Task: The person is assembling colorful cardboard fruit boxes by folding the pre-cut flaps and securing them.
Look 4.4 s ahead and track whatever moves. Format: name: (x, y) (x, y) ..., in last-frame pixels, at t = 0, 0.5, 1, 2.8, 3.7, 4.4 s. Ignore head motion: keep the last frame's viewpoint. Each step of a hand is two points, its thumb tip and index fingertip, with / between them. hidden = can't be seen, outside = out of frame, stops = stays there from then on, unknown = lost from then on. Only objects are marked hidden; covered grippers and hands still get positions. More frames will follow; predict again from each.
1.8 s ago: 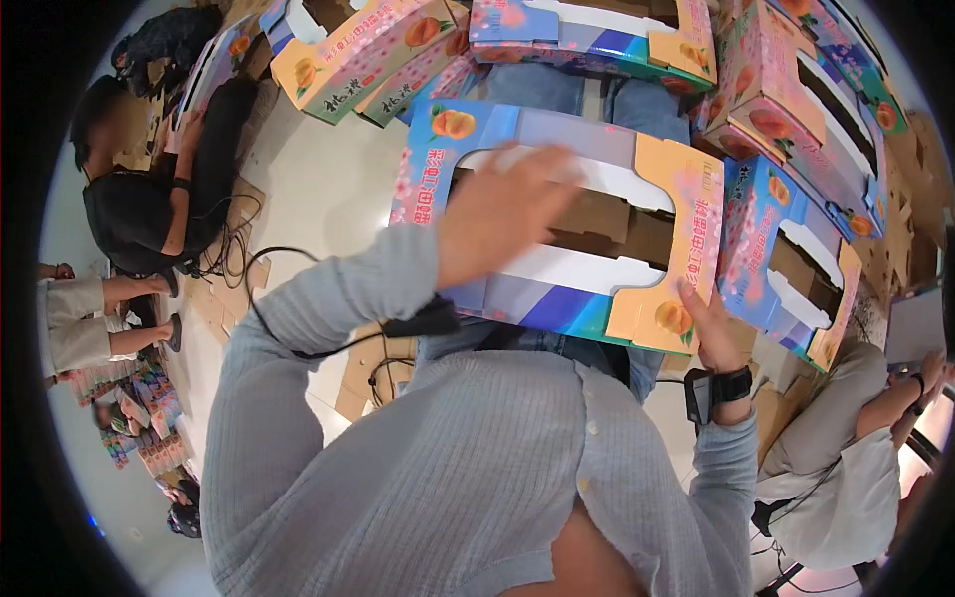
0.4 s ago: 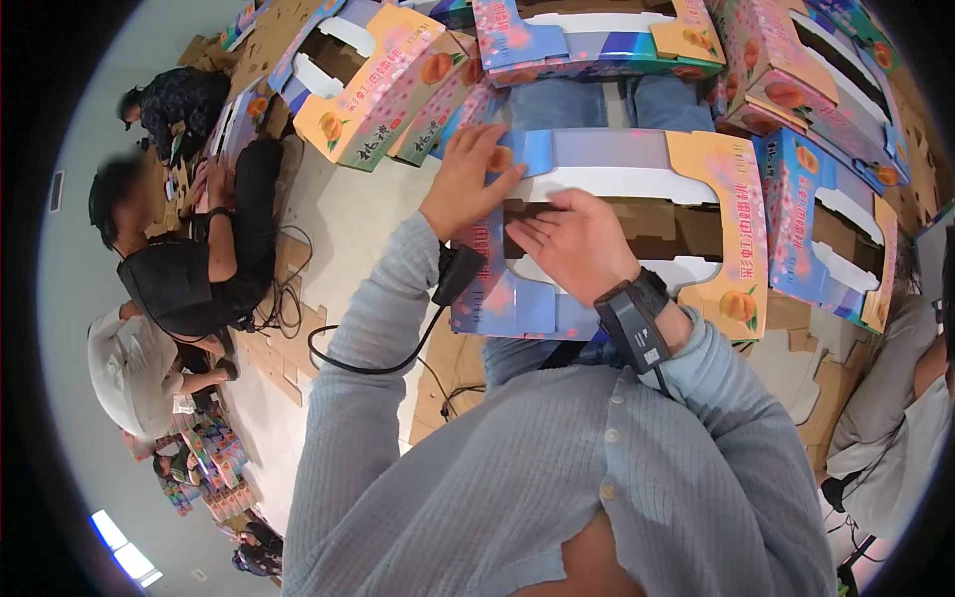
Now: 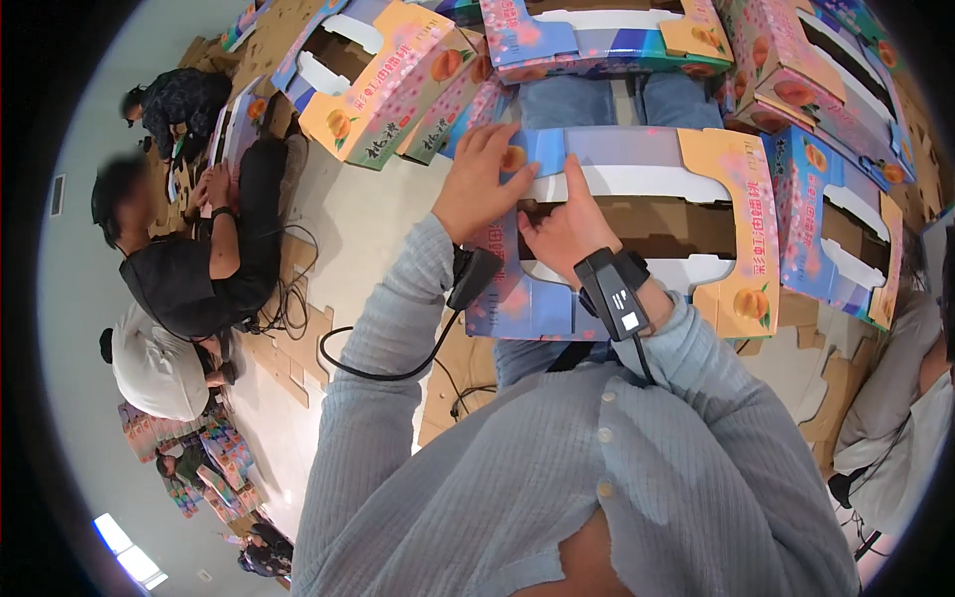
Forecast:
left hand: (531, 170)/(514, 125) (527, 169)/(511, 125) (528, 167)/(515, 124) (555, 209)/(541, 125) (585, 178)/(563, 106) (460, 216)/(471, 186)
right hand: (568, 155)/(530, 166) (540, 158)/(524, 165) (547, 158)/(531, 164) (714, 186)/(717, 133) (697, 187)/(694, 127) (806, 257)/(780, 216)

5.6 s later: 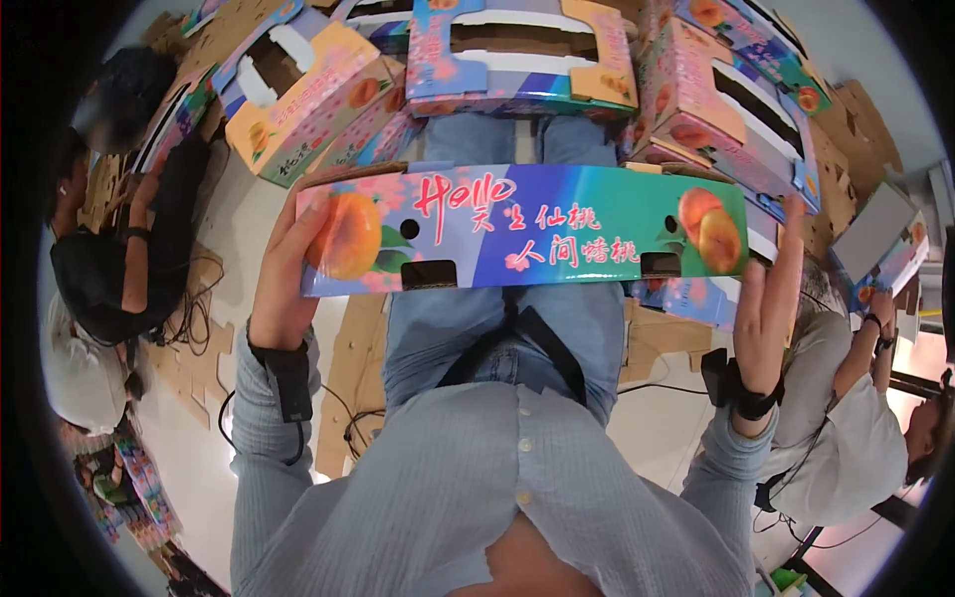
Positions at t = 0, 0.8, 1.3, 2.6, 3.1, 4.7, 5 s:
colorful peach box with blue and orange end flaps: (522, 224) (503, 219) (514, 216) (514, 205) (531, 211) (538, 217) (537, 218)
left hand: (317, 193)/(343, 170) (318, 181)/(293, 109) (348, 225)/(316, 147) (569, 242)/(571, 205) (580, 249)/(572, 248) (602, 256)/(588, 264) (590, 266)/(592, 268)
right hand: (752, 251)/(786, 200) (660, 272)/(691, 187) (734, 227)/(736, 187) (593, 312)/(579, 252) (592, 309)/(582, 275) (595, 339)/(584, 307) (593, 330)/(580, 306)

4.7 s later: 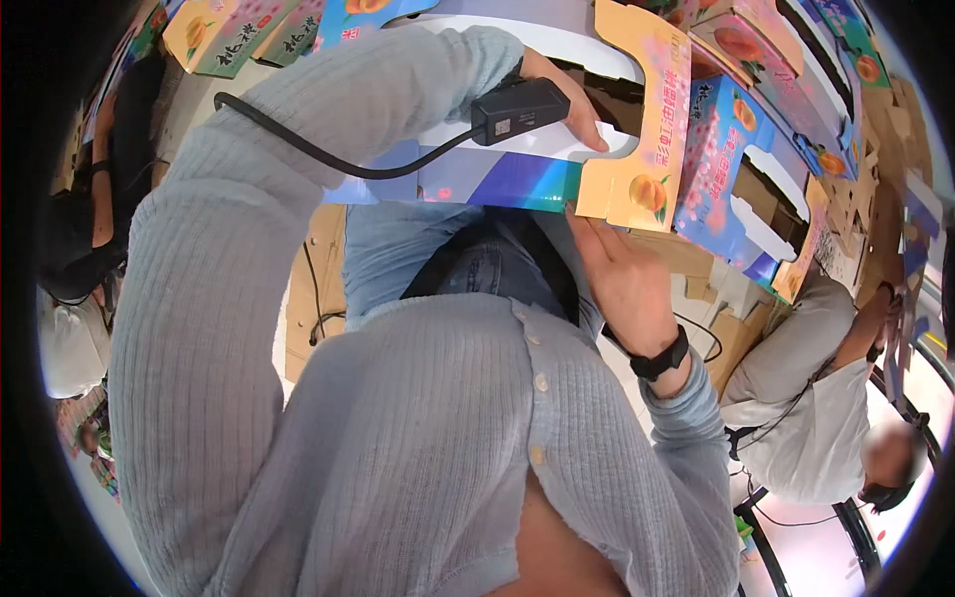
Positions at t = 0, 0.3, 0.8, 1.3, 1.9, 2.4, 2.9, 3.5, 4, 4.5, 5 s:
colorful peach box with blue and orange end flaps: (530, 97) (529, 99) (534, 102) (531, 102) (532, 100) (529, 106) (526, 108) (510, 91) (494, 92) (498, 90) (503, 88)
left hand: (606, 153)/(588, 160) (591, 164)/(591, 166) (584, 169)/(587, 173) (587, 164)/(591, 168) (578, 162)/(592, 165) (560, 142)/(563, 154) (566, 153)/(553, 155) (551, 146)/(545, 127) (388, 202)/(408, 167) (391, 196)/(412, 163) (398, 182)/(436, 136)
right hand: (588, 252)/(579, 212) (587, 240)/(574, 211) (583, 248)/(578, 220) (600, 231)/(583, 183) (605, 225)/(589, 199) (592, 223)/(583, 206) (584, 211)/(579, 126) (578, 212)/(584, 130) (577, 213)/(585, 129) (578, 216)/(587, 126) (580, 210)/(589, 122)

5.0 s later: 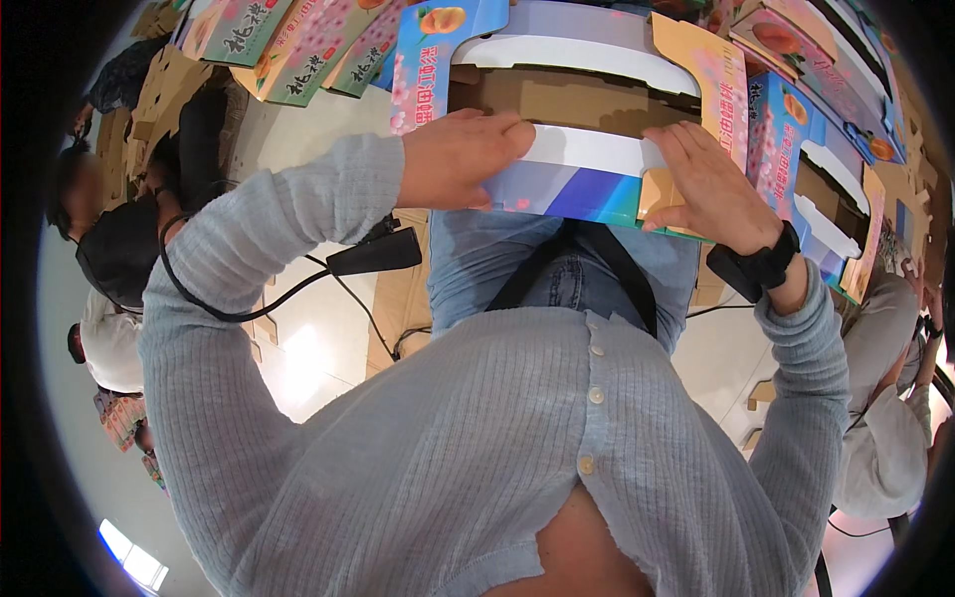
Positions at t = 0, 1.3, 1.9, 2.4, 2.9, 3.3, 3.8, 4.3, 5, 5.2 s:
colorful peach box with blue and orange end flaps: (570, 107) (568, 137) (569, 143) (571, 144) (565, 141) (606, 100) hidden hidden (837, 20) (837, 20)
colorful peach box with blue and pink end flaps: (239, 27) (239, 27) (239, 27) (239, 27) (239, 27) (239, 27) (239, 27) (239, 27) (239, 27) outside
left hand: (480, 201)/(513, 157) (484, 131)/(468, 28) (462, 106)/(486, 40) (459, 111)/(479, 48) (410, 154)/(394, 115) (397, 145)/(422, 125) (458, 53)/(510, 21) (441, 59)/(483, 39) outside outside
right hand: (653, 222)/(653, 135) (666, 130)/(668, 46) (670, 115)/(650, 41) (663, 113)/(632, 49) (725, 209)/(745, 165) (773, 230)/(783, 190) (937, 197)/(916, 164) unknown

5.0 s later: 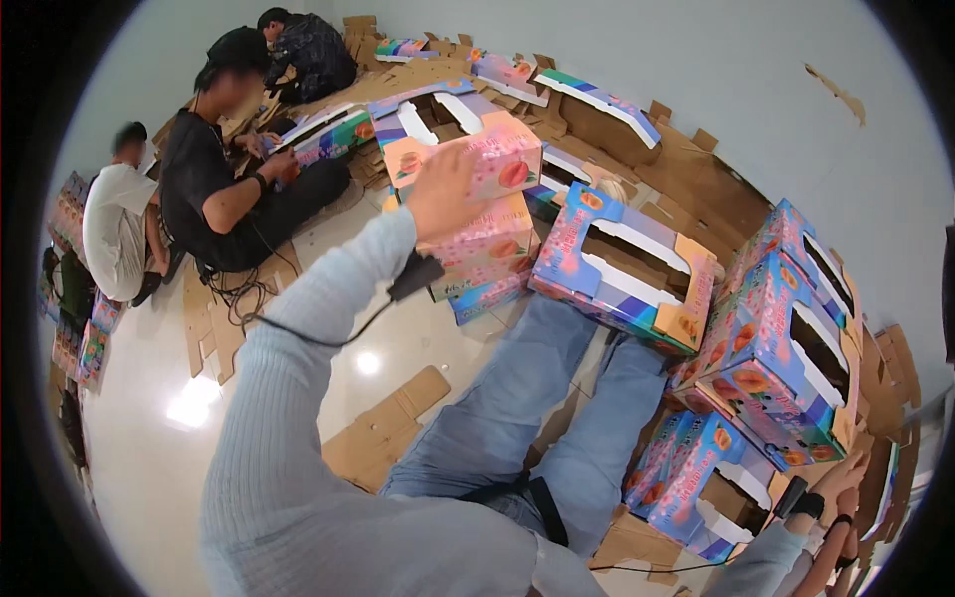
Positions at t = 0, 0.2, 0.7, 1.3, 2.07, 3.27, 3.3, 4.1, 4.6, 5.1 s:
colorful peach box with blue and pink end flaps: (455, 142) (455, 139) (466, 150) (573, 283) (549, 432) (559, 442) (558, 443) (545, 447) (546, 431) (530, 413)
left hand: (485, 203)/(478, 149) (467, 186)/(450, 140) (472, 218)/(456, 161) (601, 437)/(601, 373) (568, 401)/(600, 353) (555, 409)/(569, 361) (555, 409)/(569, 361) (533, 435)/(560, 360) (599, 453)/(599, 443) (614, 407)/(620, 408)
right hand: (862, 454)/(867, 456) (837, 450)/(854, 441) (693, 422)/(717, 393) (647, 396)/(659, 376) (666, 465)/(676, 439) (613, 463)/(645, 419) (612, 462)/(645, 419) (620, 465)/(637, 413) (619, 453)/(631, 405) (616, 436)/(626, 395)

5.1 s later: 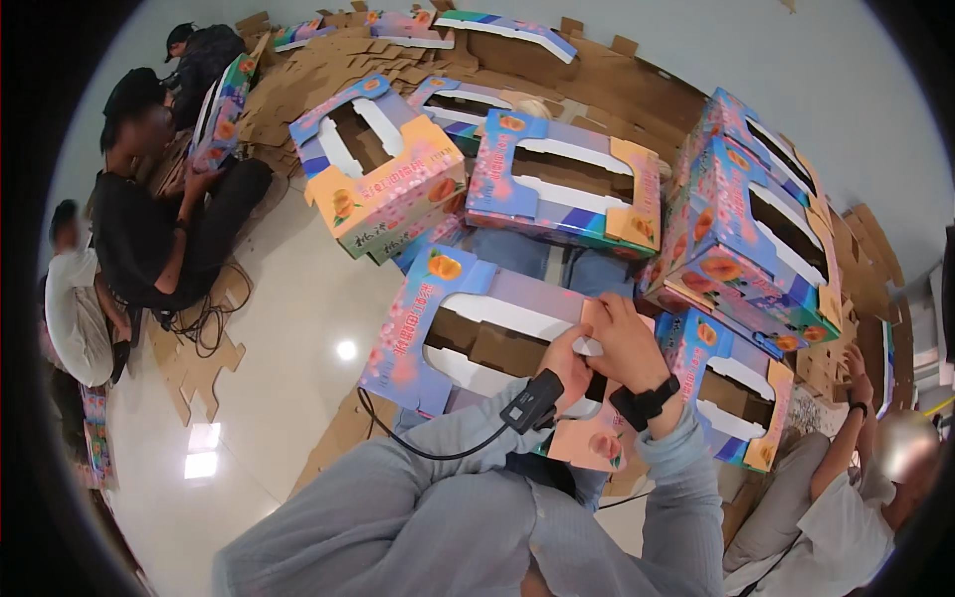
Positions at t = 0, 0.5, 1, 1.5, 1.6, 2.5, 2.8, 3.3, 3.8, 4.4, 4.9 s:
colorful peach box with blue and pink end flaps: (500, 351) (499, 353) (498, 352) (517, 369) (516, 371) (520, 362) (519, 347) (534, 356) (525, 364) (525, 373) (528, 348)
left hand: (585, 325)/(592, 324) (595, 329)/(595, 326) (593, 337)/(601, 331) (607, 366)/(613, 352) (602, 367)/(610, 355) (607, 368)/(621, 362) (614, 352)/(632, 352) (535, 350)/(545, 296) (480, 311)/(516, 257) (462, 330)/(493, 278) (465, 313)/(473, 262)
right hand: (594, 353)/(595, 309) (597, 338)/(607, 298) (593, 333)/(602, 301) (628, 339)/(615, 332) (626, 345)/(623, 335) (631, 349)/(624, 346) (633, 333)/(629, 337) (638, 317)/(635, 315) (627, 313)/(620, 321) (523, 386)/(529, 354) (509, 449)/(510, 397)

